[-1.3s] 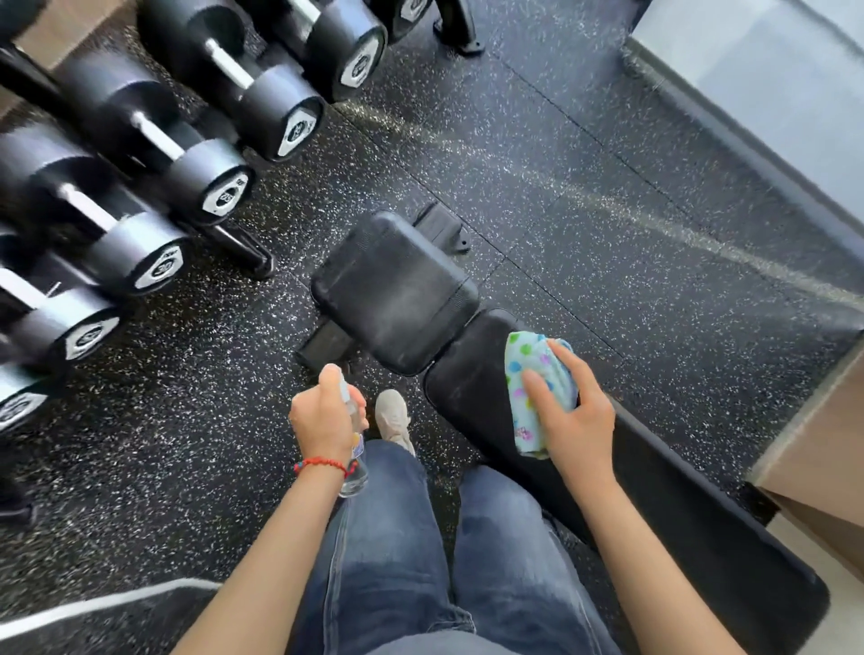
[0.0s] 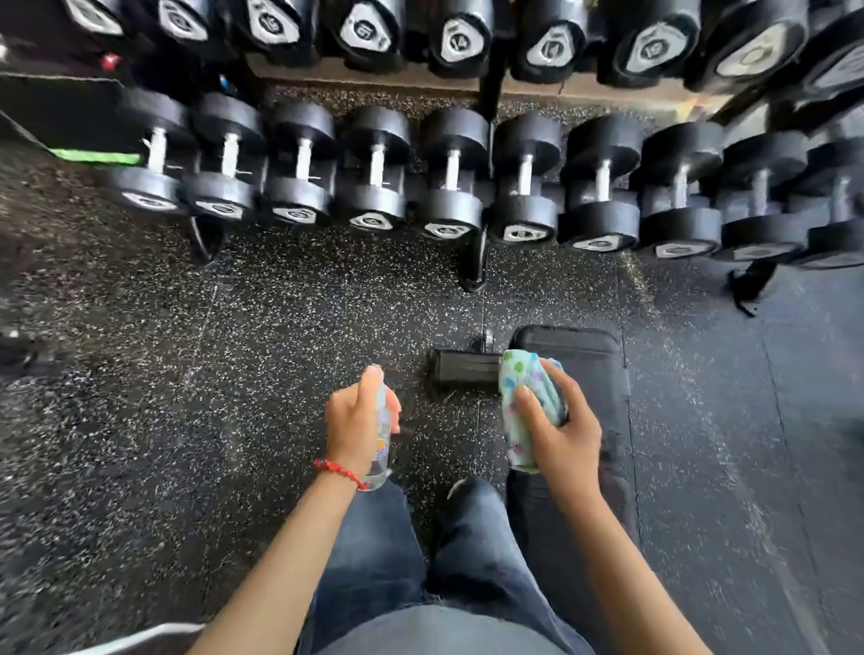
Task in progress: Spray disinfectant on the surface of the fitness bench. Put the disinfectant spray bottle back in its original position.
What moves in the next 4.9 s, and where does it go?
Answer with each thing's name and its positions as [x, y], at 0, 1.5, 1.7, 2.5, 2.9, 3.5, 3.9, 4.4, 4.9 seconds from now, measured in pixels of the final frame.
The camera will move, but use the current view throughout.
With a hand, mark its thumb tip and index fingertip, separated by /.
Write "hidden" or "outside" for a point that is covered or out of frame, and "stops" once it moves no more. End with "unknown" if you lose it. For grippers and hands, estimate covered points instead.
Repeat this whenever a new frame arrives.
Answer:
small clear spray bottle: [378, 439] outside outside outside outside outside outside outside outside
light blue cloth with colorful dots: [527, 405] outside outside outside outside outside outside outside outside
left hand: [380, 366]/[402, 414] outside outside outside outside outside outside outside outside
right hand: [516, 392]/[533, 365] outside outside outside outside outside outside outside outside

